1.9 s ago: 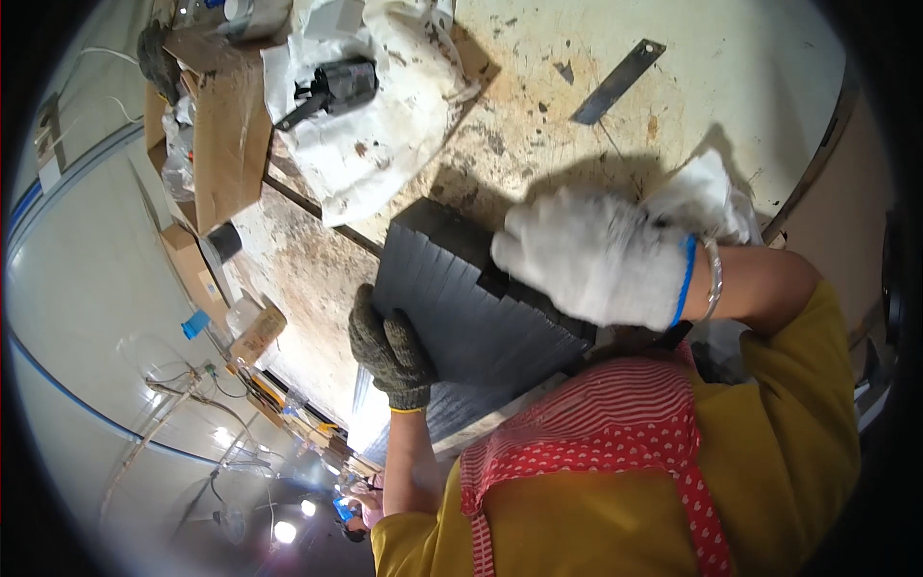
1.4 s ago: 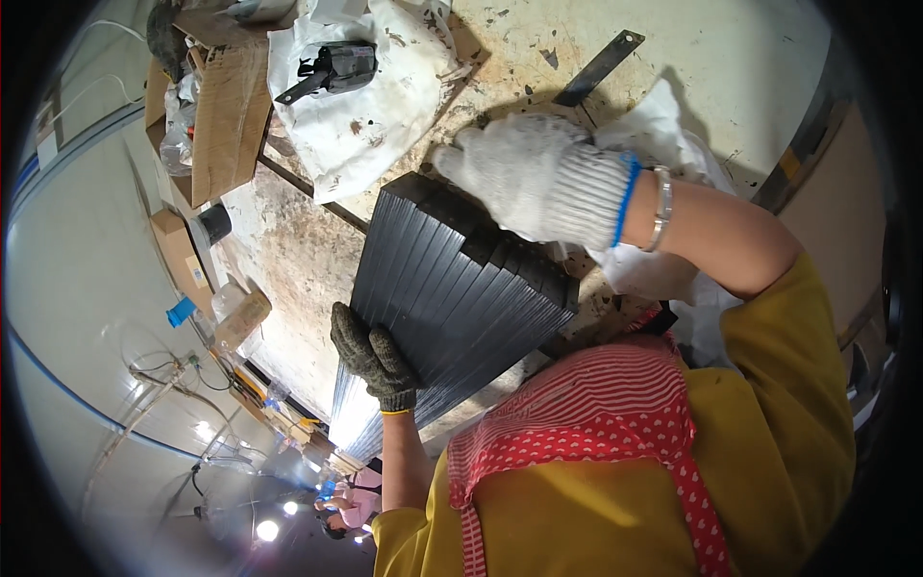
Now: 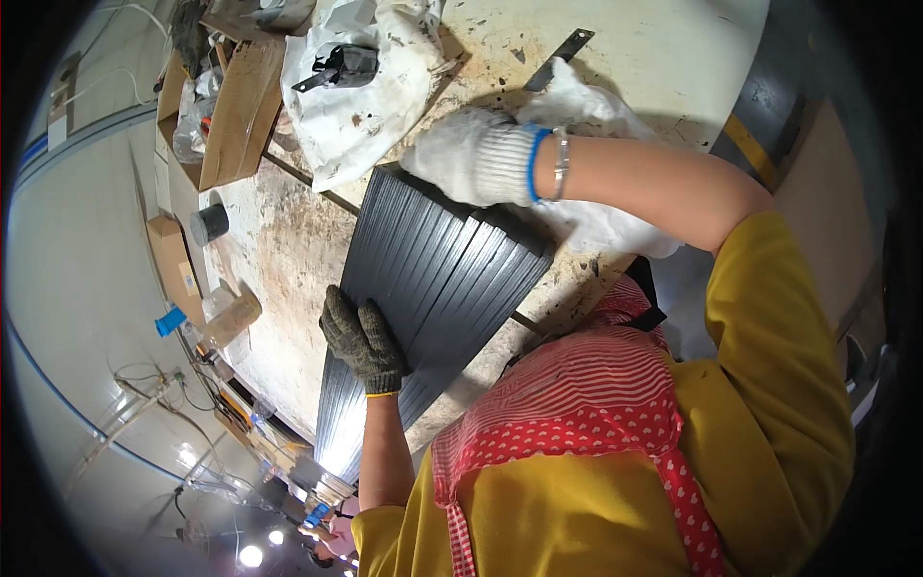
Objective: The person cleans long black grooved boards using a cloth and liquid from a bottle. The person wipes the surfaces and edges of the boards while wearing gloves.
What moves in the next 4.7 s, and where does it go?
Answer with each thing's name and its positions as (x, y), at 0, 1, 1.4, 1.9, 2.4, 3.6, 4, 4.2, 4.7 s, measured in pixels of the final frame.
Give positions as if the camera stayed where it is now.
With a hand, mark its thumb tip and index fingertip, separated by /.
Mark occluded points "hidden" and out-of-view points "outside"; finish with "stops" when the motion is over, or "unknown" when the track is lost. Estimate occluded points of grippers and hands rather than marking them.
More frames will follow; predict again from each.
stack of long black boards: (418, 296) (403, 288) (405, 282) (396, 280) (389, 407) stops
white wiping cloth: (598, 166) (598, 166) (598, 166) (598, 166) (659, 256) (466, 391) (430, 295) (445, 294) (544, 359)
plastic bottle with orange cap: (231, 320) (231, 320) (231, 320) (231, 320) (231, 320) (230, 319) (242, 285) (244, 283) (238, 309)
left hand: (367, 304)/(330, 289) (474, 344)/(411, 301) (482, 346)/(419, 302) (481, 342)/(419, 302) (481, 336)/(423, 294) (242, 337)/(238, 325) (262, 282)/(237, 288) (244, 268)/(221, 275) (240, 304)/(215, 304)
right hand: (450, 165)/(441, 154) (496, 210)/(507, 197) (537, 204)/(533, 190) (515, 220)/(509, 201) (638, 181)/(621, 117) (486, 467)/(450, 378) (493, 354)/(496, 296) (467, 323)/(517, 265) (569, 394)/(563, 339)

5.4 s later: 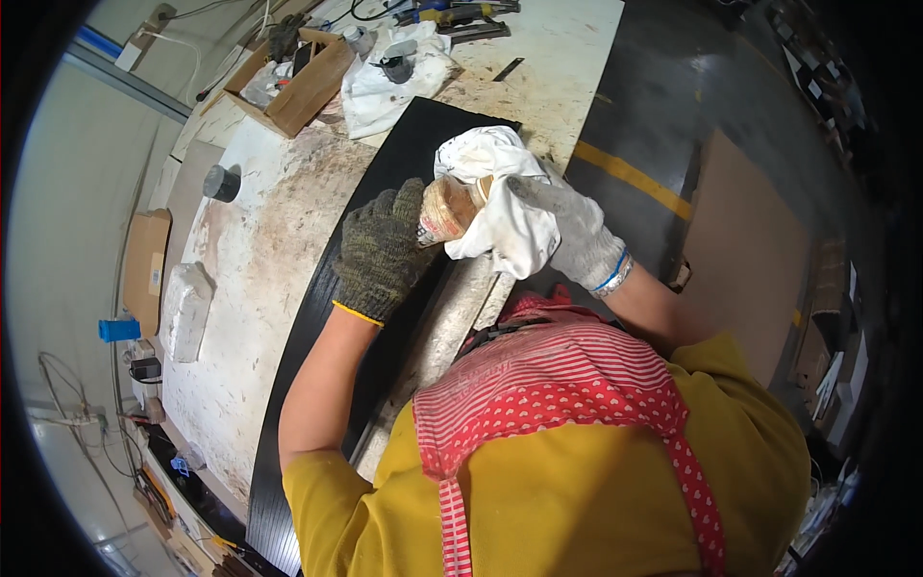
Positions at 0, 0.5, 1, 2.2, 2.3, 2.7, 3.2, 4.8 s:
white wiping cloth: (500, 202) (525, 208) (523, 198) (525, 205) (524, 205) (517, 206) (521, 202) (533, 185)
plastic bottle with orange cap: (433, 216) (437, 198) (441, 181) (435, 201) (432, 204) (425, 186) (438, 200) (416, 229)
left hand: (434, 237)/(417, 185) (422, 219)/(418, 167) (428, 201)/(426, 154) (415, 220)/(419, 174) (410, 224)/(414, 179) (407, 209)/(408, 160) (421, 225)/(424, 176) (423, 216)/(422, 205)
right hand: (519, 177)/(498, 155) (560, 182)/(525, 172) (540, 199)/(517, 194) (564, 183)/(529, 174) (531, 217)/(522, 176) (520, 212)/(510, 173) (526, 220)/(519, 181) (558, 152)/(522, 161)

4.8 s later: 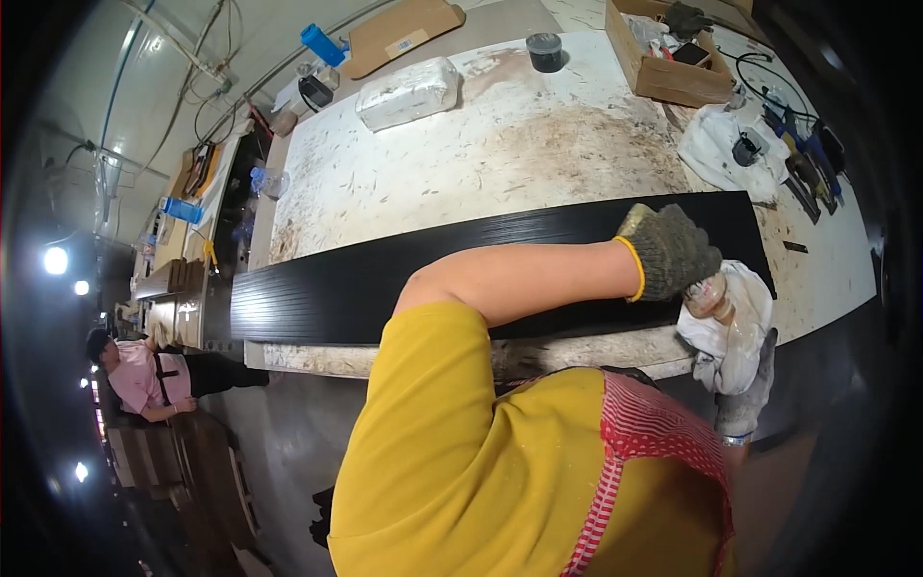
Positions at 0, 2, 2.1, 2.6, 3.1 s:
stack of long black boards: (461, 248) (496, 298) (487, 301) (477, 296) (503, 290)
white wiping cloth: (731, 329) (634, 162) (617, 168) (628, 202) (620, 186)
plastic bottle with orange cap: (689, 281) (577, 85) stops
left hand: (685, 271)/(690, 263) (405, 317)/(409, 320) (376, 343)/(387, 352) (375, 312)/(385, 316) (339, 274)/(330, 268)
right hand: (767, 333)/(744, 308) (641, 145)/(626, 135) (625, 152)/(612, 144) (632, 186)/(619, 185) (636, 181)/(631, 170)

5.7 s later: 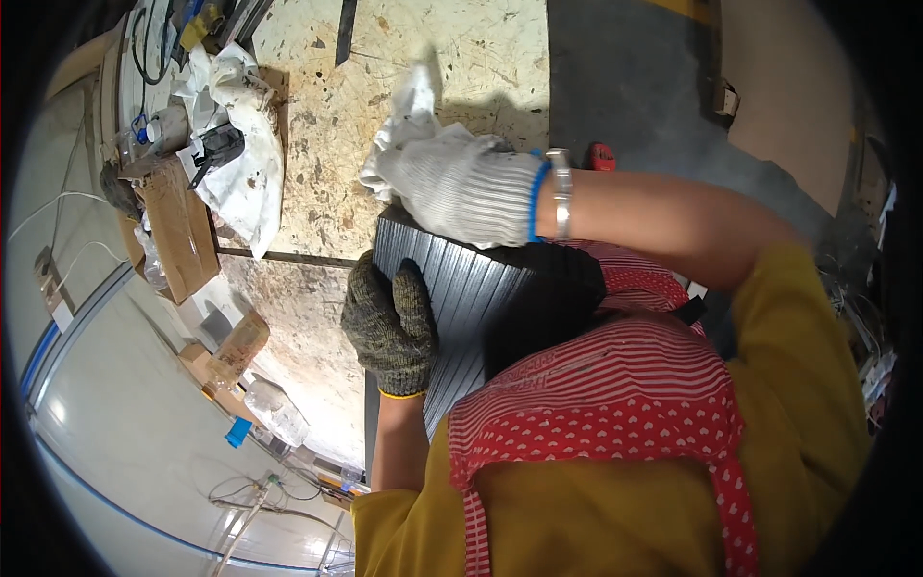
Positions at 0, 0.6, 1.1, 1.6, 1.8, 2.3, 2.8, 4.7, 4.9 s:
white wiping cloth: (404, 133) (420, 149) (372, 141) (418, 156) (400, 149) (407, 144) (374, 147) (497, 182) (516, 189)
left hand: (398, 273)/(371, 260) (399, 269)/(372, 255) (402, 272)/(374, 260) (395, 274)/(369, 262) (397, 275)/(372, 262) (391, 276)/(369, 264) (390, 277)/(368, 266) (470, 313)/(371, 276) (471, 305)/(375, 267)
right hand: (428, 195)/(418, 164) (419, 189)/(411, 187) (414, 194)/(413, 201) (409, 154)/(389, 169) (401, 188)/(413, 200) (419, 166)/(390, 183) (414, 195)/(388, 194) (510, 253)/(492, 243) (518, 224)/(499, 213)

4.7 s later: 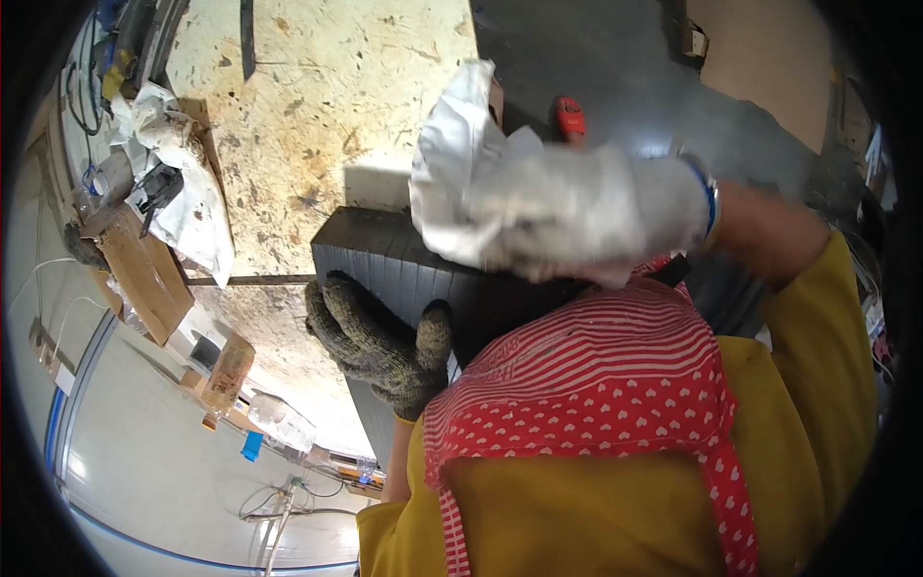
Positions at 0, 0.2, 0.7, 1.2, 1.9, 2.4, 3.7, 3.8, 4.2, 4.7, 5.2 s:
white wiping cloth: (454, 166) (479, 170) (476, 147) (504, 140) (520, 124) (537, 140) (491, 160) (499, 134) (501, 127) (493, 145) (485, 137)
left hand: (442, 310)/(333, 282) (443, 301)/(336, 271) (432, 309)/(329, 284) (433, 306)/(331, 282) (426, 302)/(328, 277) (424, 303)/(326, 277) (503, 326)/(444, 264) (508, 325)/(453, 258) (506, 321)/(436, 260) stops
right hand: (476, 248)/(456, 236) (485, 210)/(461, 199) (513, 197)/(468, 182) (528, 218)/(526, 225) (527, 170)/(528, 171) (537, 196)/(523, 186) (525, 245)/(495, 244) (522, 234)/(502, 230) (533, 195)/(519, 193) (517, 235)/(505, 222) (525, 214)/(502, 204)

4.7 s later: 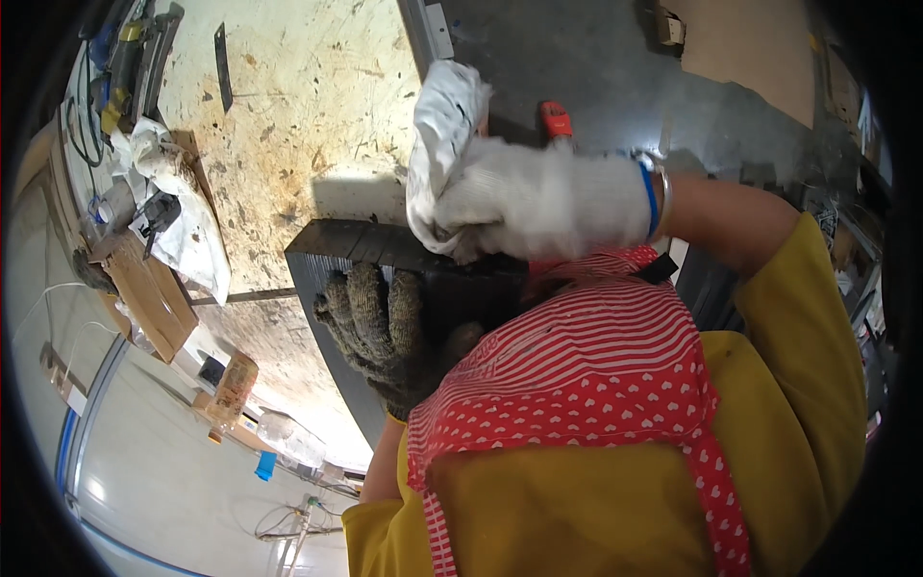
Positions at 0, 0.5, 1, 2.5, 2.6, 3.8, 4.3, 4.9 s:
white wiping cloth: (444, 147) (443, 142) (471, 137) (494, 176) (501, 181) (442, 175) (421, 157) (431, 130)
left hand: (477, 322)/(402, 266) (480, 319)/(401, 261) (478, 319)/(402, 260) (488, 329)/(471, 289) (481, 327)/(468, 297) (478, 323)/(478, 303) (473, 333)/(469, 303) (464, 338)/(440, 306)
right hand: (477, 231)/(465, 219) (490, 212)/(468, 205) (477, 202)/(468, 188) (515, 227)/(506, 211) (518, 220)/(507, 205) (525, 215)/(467, 201) (464, 256)/(458, 251) (470, 209)/(456, 194)

